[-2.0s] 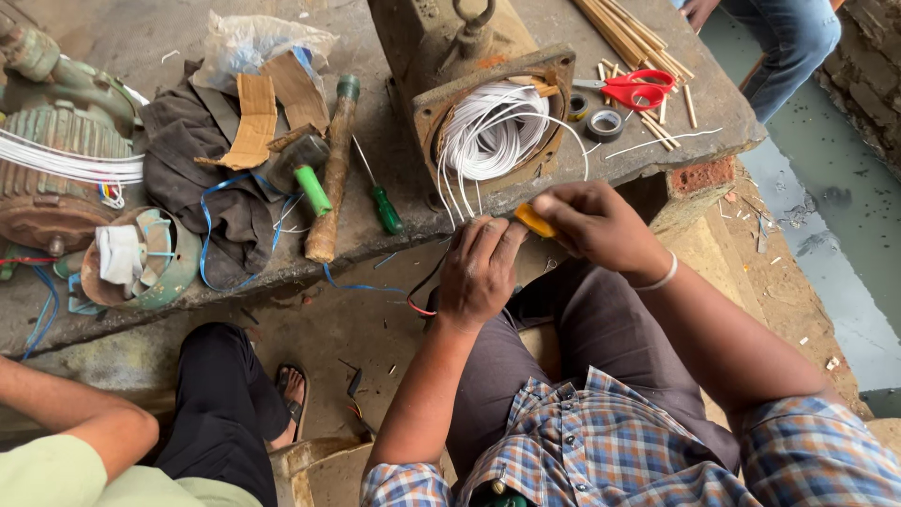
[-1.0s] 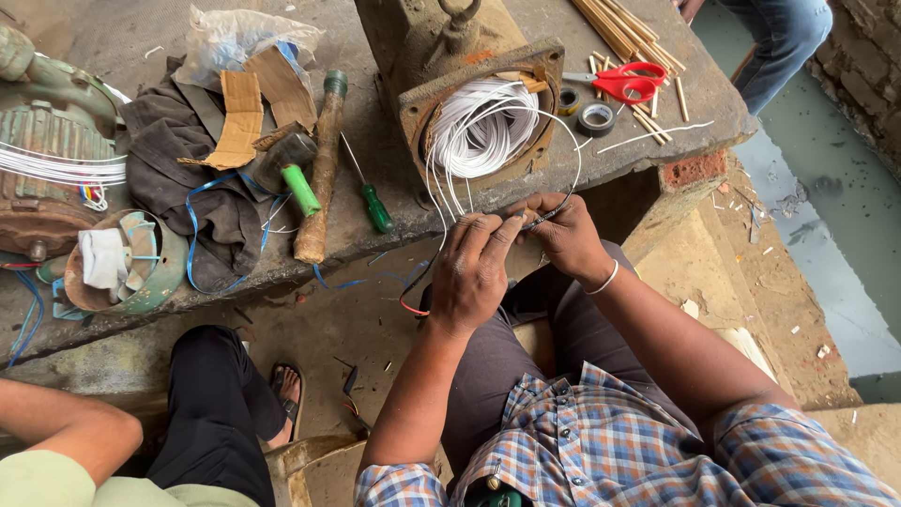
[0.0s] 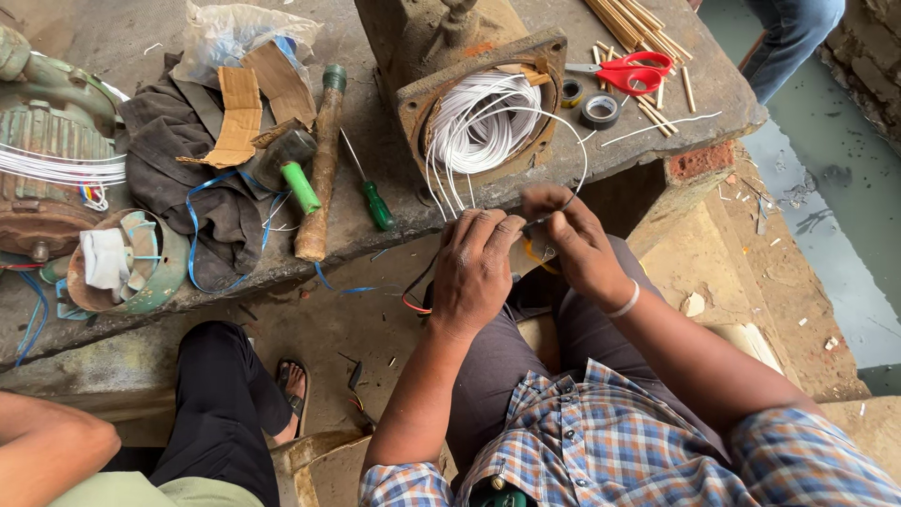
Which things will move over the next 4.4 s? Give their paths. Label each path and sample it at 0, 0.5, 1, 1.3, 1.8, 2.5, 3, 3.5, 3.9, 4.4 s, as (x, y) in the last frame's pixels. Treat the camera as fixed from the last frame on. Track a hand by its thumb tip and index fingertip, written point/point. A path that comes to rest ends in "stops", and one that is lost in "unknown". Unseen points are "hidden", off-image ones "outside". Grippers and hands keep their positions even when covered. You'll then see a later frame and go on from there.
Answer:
yellow tape backing strip: (532, 249) (551, 258) (536, 254) (533, 243) (528, 223) (521, 194) (529, 245) hidden hidden hidden
white lead wire spliced to black cable: (581, 176) (571, 179) (574, 177) (578, 182) (584, 184) (576, 155) (582, 185) (583, 182) (575, 186) (578, 162)
right hand: (555, 217)/(531, 204) (548, 262)/(540, 263) (549, 217)/(536, 219) (535, 239)/(558, 221) (531, 227)/(524, 222) (537, 198)/(522, 210) (545, 235)/(516, 220) (532, 228)/(524, 229) (534, 259)/(532, 263) (564, 204)/(536, 205)

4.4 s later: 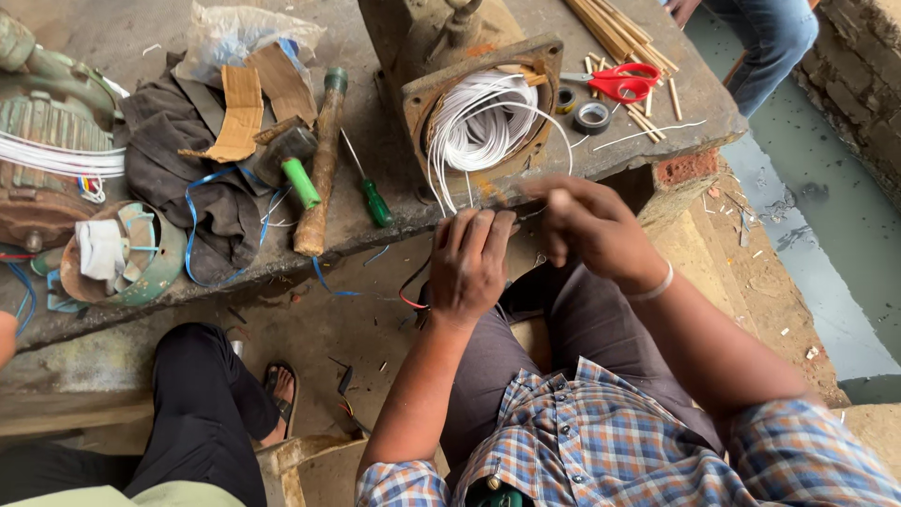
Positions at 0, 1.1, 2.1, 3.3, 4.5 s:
white lead wire spliced to black cable: (570, 162) (564, 185) (568, 188) stops
left hand: (504, 233)/(507, 211) (497, 229)/(506, 215) (512, 237)/(521, 217) stops
right hand: (556, 202)/(529, 203) (552, 246)/(543, 247) (526, 217)/(522, 217) (530, 244)/(523, 247) (530, 227)/(524, 228)

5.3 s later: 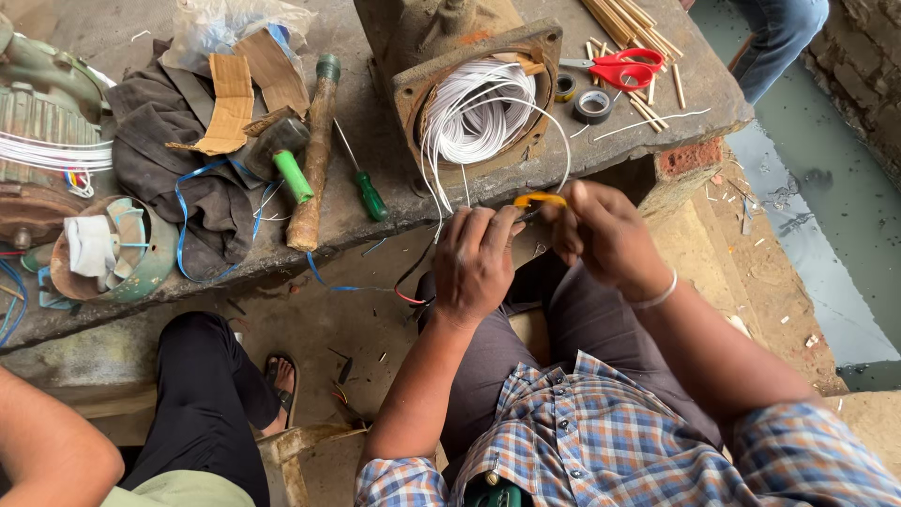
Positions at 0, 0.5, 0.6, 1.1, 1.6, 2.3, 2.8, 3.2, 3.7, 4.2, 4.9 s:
yellow tape backing strip: (539, 200) (530, 237) (539, 248) (521, 200) (620, 249) hidden hidden hidden hidden hidden hidden
white lead wire spliced to black cable: (566, 172) (570, 181) (569, 187) (558, 161) (568, 186) (563, 183) (563, 154) (566, 163) (578, 142) (588, 159) (561, 174)
left hand: (515, 223)/(516, 208) (517, 228)/(521, 214) (514, 228)/(518, 215) (501, 230)/(513, 207) (518, 229)/(523, 212) (526, 233)/(528, 209) (505, 238)/(525, 216) (520, 223)/(519, 205) (515, 230)/(531, 206) (522, 229)/(529, 205) (512, 219)/(509, 207)
right hand: (563, 190)/(544, 215) (530, 238)/(524, 240) (537, 246)/(533, 252) (531, 204)/(523, 215) (607, 266)/(593, 251) (527, 205)/(525, 206) (530, 202)/(535, 215) (564, 190)/(551, 179) (570, 180)/(560, 181) (545, 213)/(533, 202) (555, 235)/(556, 248)

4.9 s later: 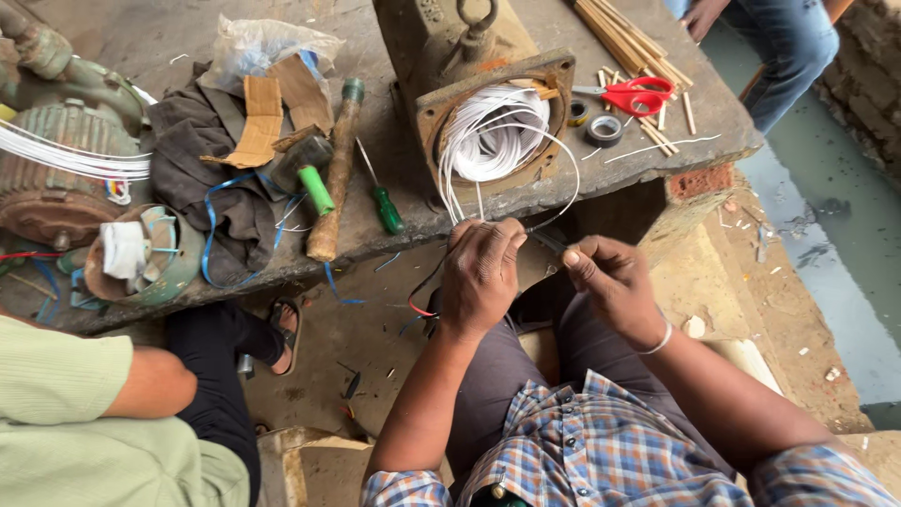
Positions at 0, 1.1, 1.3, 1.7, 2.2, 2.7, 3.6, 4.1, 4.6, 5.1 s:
left hand: (525, 235)/(523, 224) (528, 240)/(532, 228) (524, 247)/(539, 231) (535, 243)/(537, 227) (543, 246)/(546, 227) (526, 253)/(541, 234) (540, 251)/(546, 233) (525, 256)/(544, 238) (528, 261)/(543, 247) (538, 253)/(538, 235)
right hand: (567, 252)/(568, 265) (560, 246)/(558, 256) (564, 231)/(569, 249) (566, 227)/(559, 232) (554, 248)/(548, 250) (545, 222)/(555, 234) (561, 249)/(553, 254) (563, 236)/(563, 245) (566, 260)/(550, 246) (565, 253)/(547, 229)

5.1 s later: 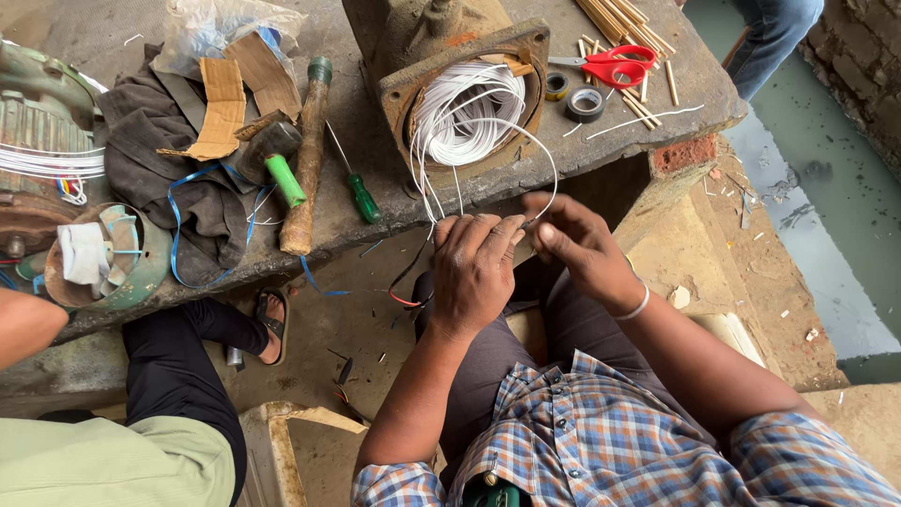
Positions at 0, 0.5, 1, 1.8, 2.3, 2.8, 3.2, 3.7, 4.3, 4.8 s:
white lead wire spliced to black cable: (553, 186) (552, 186) (548, 170) (544, 186) (547, 190) (550, 189) (547, 173) (549, 188) (539, 187) (520, 211)
right hand: (546, 233)/(528, 209) (542, 234)/(541, 241) (532, 210)/(531, 224) (549, 236)/(549, 245) (553, 216)/(538, 225) (534, 224)/(533, 227) (543, 209)/(544, 224) (540, 229)/(530, 213) (520, 231)/(513, 214) (518, 241)/(524, 233)

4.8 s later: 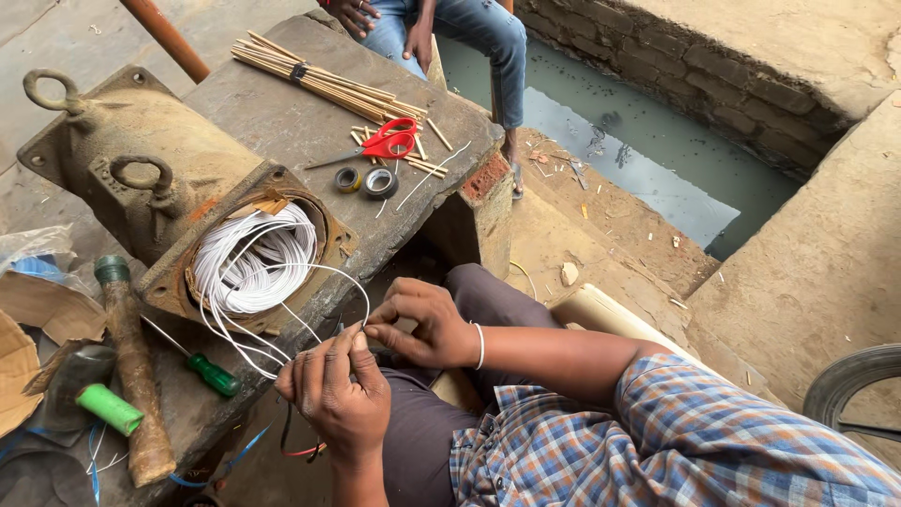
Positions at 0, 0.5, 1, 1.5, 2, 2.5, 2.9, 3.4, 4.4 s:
black tape roll: (379, 183) (379, 183) (379, 183) (379, 183) (379, 181) (417, 348) (409, 377) (409, 385) (347, 320)
white lead wire spliced to black cable: (366, 301) (384, 291) (376, 274) (370, 275) (363, 269) (368, 263) (368, 263) (368, 263) (375, 259)
left hand: (358, 333)/(355, 325) (367, 340)/(367, 331) (362, 338)/(349, 316) (325, 363)/(315, 347) (315, 378)/(311, 368) (400, 416)/(394, 412) (403, 394)/(389, 385) (406, 402)/(395, 387) (326, 361)/(327, 345)
right hand: (372, 334)/(375, 323) (390, 346)/(382, 327) (420, 333)/(436, 333) (434, 253)/(417, 218) (398, 201)/(391, 179) (421, 316)/(402, 329) (428, 397)/(394, 365) (430, 403)/(398, 367) (365, 350)/(341, 298)

